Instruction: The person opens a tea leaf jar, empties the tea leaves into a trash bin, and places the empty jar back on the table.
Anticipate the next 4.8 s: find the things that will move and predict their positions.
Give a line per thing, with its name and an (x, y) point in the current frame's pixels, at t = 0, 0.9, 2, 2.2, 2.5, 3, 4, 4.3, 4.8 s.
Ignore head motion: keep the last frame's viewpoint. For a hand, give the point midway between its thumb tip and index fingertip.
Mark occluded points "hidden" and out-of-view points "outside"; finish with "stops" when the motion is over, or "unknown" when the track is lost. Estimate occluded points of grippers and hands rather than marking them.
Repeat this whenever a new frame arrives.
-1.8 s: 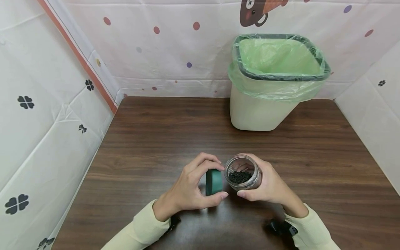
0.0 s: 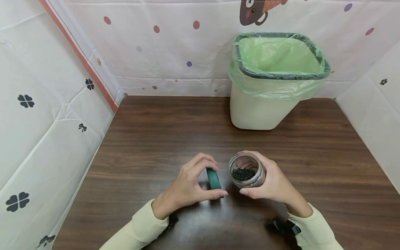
left hand: (224, 184) (220, 185) (219, 186) (218, 186) (218, 187) (216, 188) (214, 189) stops

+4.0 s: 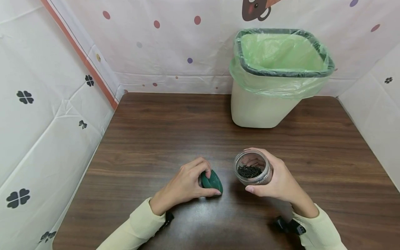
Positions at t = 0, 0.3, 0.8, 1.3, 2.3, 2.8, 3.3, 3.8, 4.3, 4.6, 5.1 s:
left hand: (214, 187) (214, 187) (215, 189) (216, 188) (216, 189) (217, 188) (218, 180) (218, 177) (218, 174) (218, 173) unknown

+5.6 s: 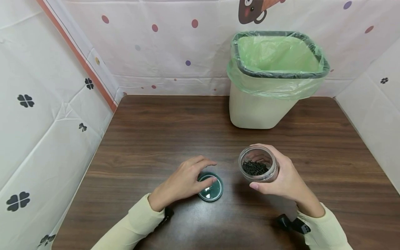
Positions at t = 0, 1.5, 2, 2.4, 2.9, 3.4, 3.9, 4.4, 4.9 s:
clear glass jar of tea leaves: (258, 165) (262, 161) (264, 160) (264, 160) (264, 158) (264, 157) (265, 156) stops
left hand: (218, 173) (221, 168) (222, 168) (222, 168) (222, 167) (222, 165) (223, 164) stops
right hand: (254, 167) (258, 163) (259, 162) (260, 162) (259, 161) (259, 160) (260, 158) (261, 157) (262, 156)

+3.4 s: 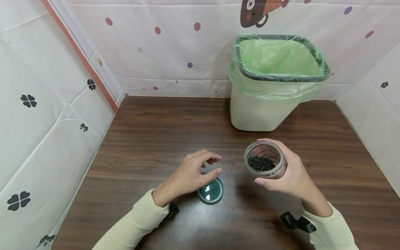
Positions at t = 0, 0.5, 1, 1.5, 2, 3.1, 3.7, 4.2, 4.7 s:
clear glass jar of tea leaves: (265, 160) (266, 158) (267, 158) (268, 157) (272, 153) (276, 150) (278, 149) (280, 148) (282, 146)
left hand: (223, 167) (224, 166) (225, 165) (225, 164) (223, 162) (222, 157) unknown
right hand: (260, 162) (261, 161) (262, 159) (263, 158) (268, 155) (272, 150) (274, 150) (276, 148) (279, 146)

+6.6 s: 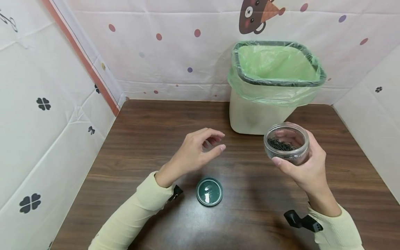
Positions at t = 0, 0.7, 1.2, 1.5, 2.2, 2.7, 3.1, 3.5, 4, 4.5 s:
clear glass jar of tea leaves: (287, 144) (292, 143) (293, 143) (294, 142) (296, 140) (299, 139) (300, 138) (301, 136) (301, 134) (304, 132)
left hand: (225, 143) (229, 141) (230, 137) (231, 135) (234, 130) (237, 128) (238, 126) (238, 124) (238, 121) (241, 117)
right hand: (284, 143) (291, 142) (292, 142) (292, 140) (294, 138) (296, 136) (297, 135) (299, 133) (299, 131) (302, 129)

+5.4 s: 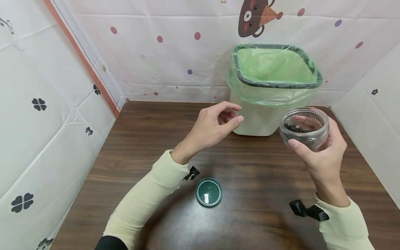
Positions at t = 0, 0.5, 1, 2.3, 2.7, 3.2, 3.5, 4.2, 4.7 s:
clear glass jar of tea leaves: (304, 129) (306, 125) (309, 120) (316, 111) (318, 107) (320, 104) (321, 101) (326, 96) (329, 89)
left hand: (244, 115) (242, 111) (241, 106) (240, 93) (239, 88) (238, 80) (238, 74) (237, 68) (239, 67)
right hand: (304, 125) (305, 121) (308, 116) (318, 108) (319, 104) (322, 101) (322, 97) (330, 87) (336, 79)

